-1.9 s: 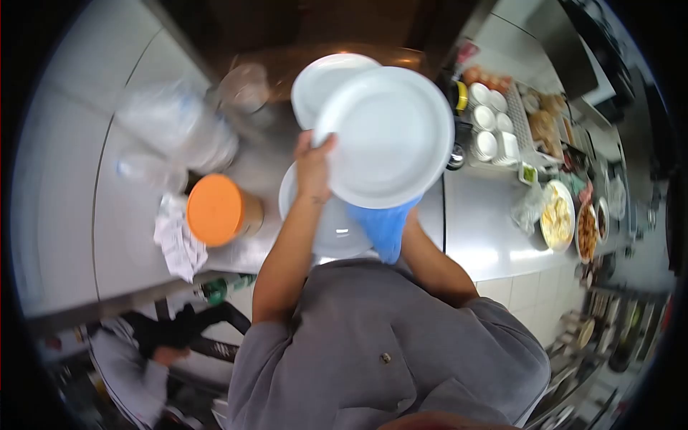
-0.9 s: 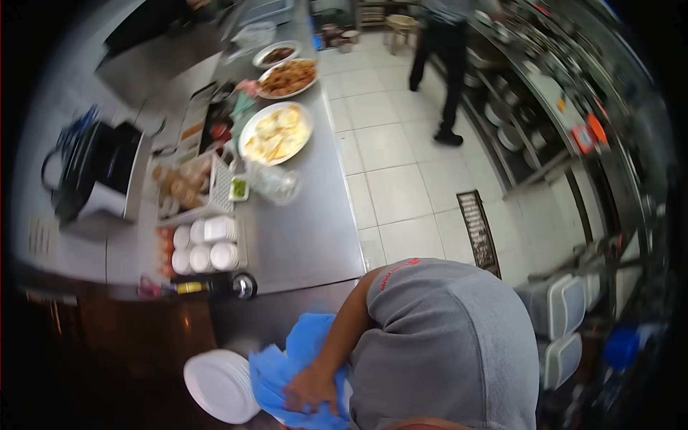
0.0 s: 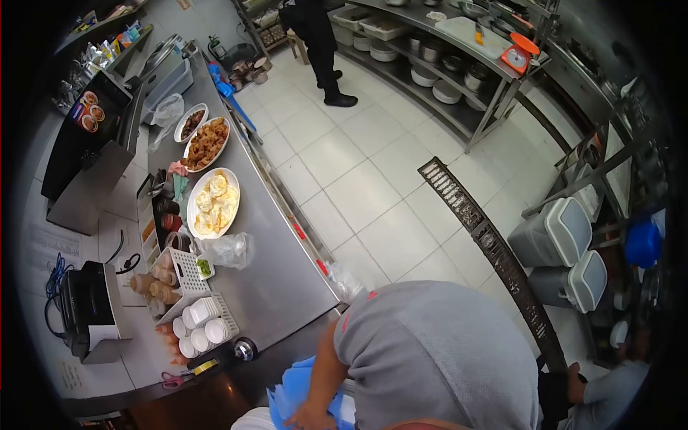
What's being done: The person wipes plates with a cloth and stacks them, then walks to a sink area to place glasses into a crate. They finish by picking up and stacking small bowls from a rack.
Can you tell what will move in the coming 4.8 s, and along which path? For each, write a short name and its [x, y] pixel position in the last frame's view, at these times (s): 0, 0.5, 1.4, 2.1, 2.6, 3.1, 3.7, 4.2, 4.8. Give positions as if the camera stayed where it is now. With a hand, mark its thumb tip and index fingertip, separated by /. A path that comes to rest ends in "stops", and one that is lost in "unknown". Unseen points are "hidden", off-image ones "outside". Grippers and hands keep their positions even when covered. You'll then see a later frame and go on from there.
blue cloth: [299, 393] [306, 411] outside [272, 404] [299, 402] [312, 412] [282, 418] [289, 376] [301, 404]
round white plate: [339, 410] [341, 417] [323, 424] outside [260, 422] [253, 424] outside stops
round white plate: hidden hidden hidden [338, 423] [338, 423] [338, 423] outside [318, 426] outside
left hand: [297, 419]/[294, 416] outside outside outside [273, 416]/[266, 417] [273, 420]/[268, 422] outside outside outside
right hand: [326, 429]/[302, 429] [322, 418]/[302, 429] outside outside outside/[275, 429] outside outside/[271, 426] [272, 382]/[272, 387] [339, 407]/[323, 417]

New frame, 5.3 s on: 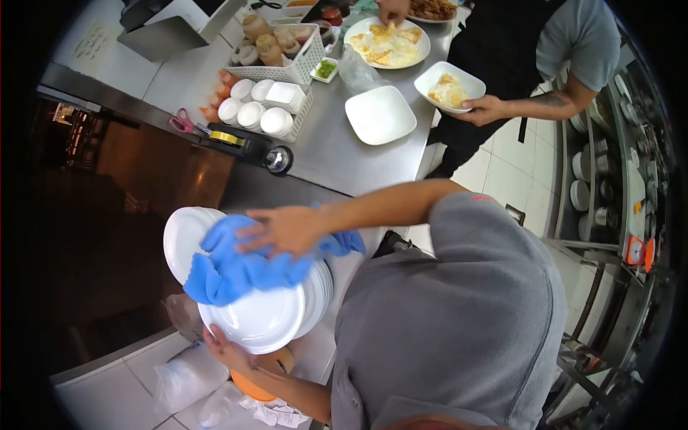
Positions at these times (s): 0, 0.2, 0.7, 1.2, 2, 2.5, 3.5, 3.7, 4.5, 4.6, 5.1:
blue cloth: [249, 263] [202, 293] [256, 229] [261, 232] [261, 276] [264, 248] [252, 207] [275, 269] [266, 280] [272, 271] [273, 251]
round white plate: [253, 303] [273, 291] [209, 262] [170, 267] [167, 270] [167, 270] [167, 270] [167, 270] hidden hidden hidden
round white plate: hidden hidden [283, 311] [283, 311] [240, 297] [243, 297] [203, 276] [181, 259] [172, 255] [165, 263] [165, 263]
round white plate: hidden hidden hidden hidden hidden hidden [215, 330] [215, 330] [215, 330] [215, 330] [205, 318]
left hand: [212, 325]/[211, 318] [220, 303]/[203, 293] [215, 292]/[207, 291] [180, 289]/[176, 290] [233, 297]/[228, 293] [236, 298]/[227, 295] [218, 284]/[214, 281] [206, 276]/[203, 275] [187, 273]/[187, 280] [197, 280]/[193, 287] [228, 298]/[231, 294]
right hand: [288, 273]/[265, 268] [229, 282]/[211, 274] [237, 213]/[225, 221] [234, 226]/[230, 227] [293, 314]/[269, 310] [297, 279]/[273, 277] [236, 214]/[224, 213] [238, 252]/[229, 253] [286, 313]/[253, 307] [293, 307]/[264, 306] [292, 275]/[273, 275]

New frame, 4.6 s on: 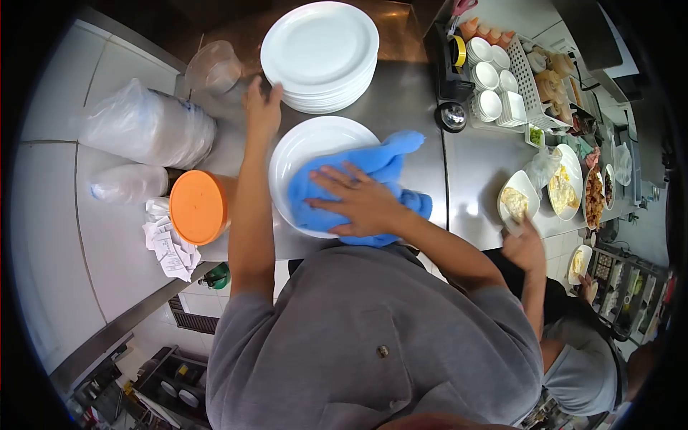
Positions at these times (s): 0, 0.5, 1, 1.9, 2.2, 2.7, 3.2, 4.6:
blue cloth: [360, 185] [384, 176] [385, 172] [409, 193] [394, 210] [425, 149] [355, 171] [414, 152]
round white plate: [326, 175] [326, 174] [334, 178] [369, 141] [386, 100] [313, 45] [306, 51] [306, 51]
round white plate: hidden hidden hidden [335, 222] [335, 222] [335, 222] [315, 183] [332, 184]
left hand: [278, 85]/[259, 81] [285, 138]/[286, 136] [297, 150]/[288, 137] [302, 130]/[288, 116] [306, 101]/[296, 94] [264, 61]/[255, 54] [291, 125]/[291, 120] [264, 106]/[241, 90]
right hand: [331, 227]/[311, 194] [368, 210]/[354, 186] [370, 209]/[361, 182] [425, 159]/[417, 131] [386, 171]/[367, 152] [454, 137]/[441, 122] [311, 205]/[298, 175] [408, 100]/[411, 67]

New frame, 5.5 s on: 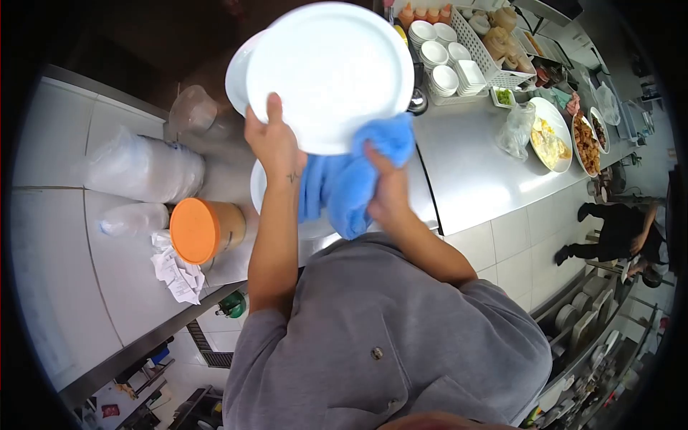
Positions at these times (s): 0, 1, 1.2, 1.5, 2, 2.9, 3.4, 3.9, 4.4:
blue cloth: [355, 177] [348, 153] [338, 164] [342, 176] [351, 160] [337, 163] [352, 174] stops
round white plate: [330, 78] [266, 71] [270, 82] stops
round white plate: [261, 185] [261, 185] [261, 185] [261, 185] [300, 174] [313, 202] [318, 208] stops
left hand: [274, 96]/[272, 89] [230, 91]/[220, 97] [237, 111]/[228, 111] [257, 128]/[248, 124] [276, 166]/[264, 153] [288, 171]/[288, 157] [299, 177]/[301, 165] stops
right hand: [382, 134]/[386, 118] [323, 137]/[325, 111] [300, 179]/[288, 151] [319, 213]/[295, 196] [348, 207]/[327, 192] [292, 159]/[289, 135] [312, 155]/[307, 141] [311, 163]/[306, 148] [312, 164]/[308, 148]

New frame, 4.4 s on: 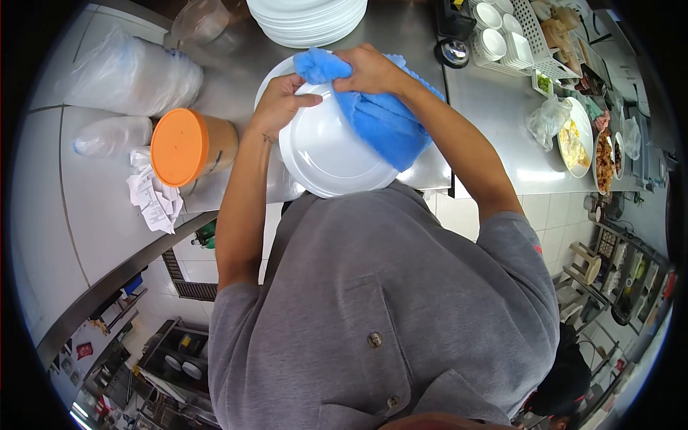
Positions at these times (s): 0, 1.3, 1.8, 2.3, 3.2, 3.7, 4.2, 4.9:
blue cloth: [376, 112] [393, 126] [385, 6] [455, 101] [369, 103] [361, 103] [383, 94] [455, 89]
round white plate: [340, 138] [346, 139] [397, 101] outside outside stops
round white plate: [274, 74] [274, 74] [274, 74] [274, 74] [304, 81] [311, 97] [330, 83] [375, 43]
left hand: [320, 99]/[325, 85] [323, 110]/[325, 95] [333, 76]/[329, 63] [243, 6]/[235, 4] [282, 79]/[282, 69] [287, 81]/[281, 73] [294, 70]/[290, 57] [307, 49]/[296, 44]
right hand: [334, 86]/[332, 68] [345, 94]/[347, 66] [437, 103]/[399, 88] [479, 77]/[432, 57] [352, 165]/[335, 135] [361, 169]/[344, 141] [345, 56]/[349, 22] [464, 48]/[433, 20]

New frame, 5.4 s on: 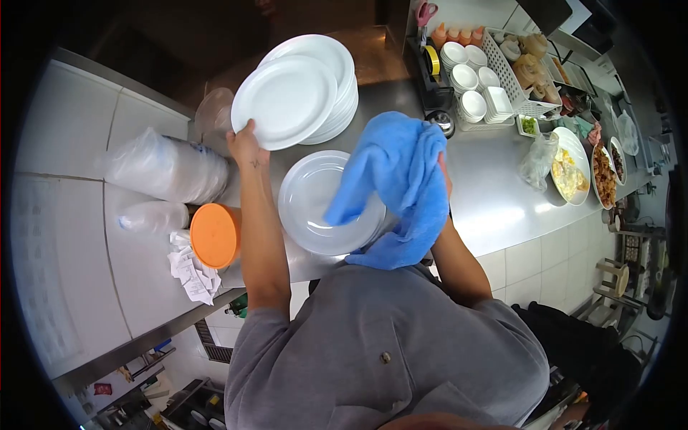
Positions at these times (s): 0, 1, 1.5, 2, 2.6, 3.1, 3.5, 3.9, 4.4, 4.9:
blue cloth: [400, 185] [372, 192] [376, 187] [379, 183] [400, 234] [384, 205] [403, 196] [369, 196] [365, 201] [368, 196]
round white plate: [284, 102] [288, 76] [288, 76] [288, 76] [288, 76] [288, 76] hidden hidden hidden hidden
round white plate: [328, 203] [329, 220] [337, 221] [347, 223] [350, 174] [296, 144] [277, 87] [283, 89] stops
round white plate: hidden hidden hidden hidden hidden [302, 221] [302, 221] [302, 221] [297, 213] [356, 218]
left hand: [252, 119]/[242, 117] [291, 184]/[300, 172] unknown
right hand: [434, 150]/[405, 141] [369, 242]/[360, 210] unknown

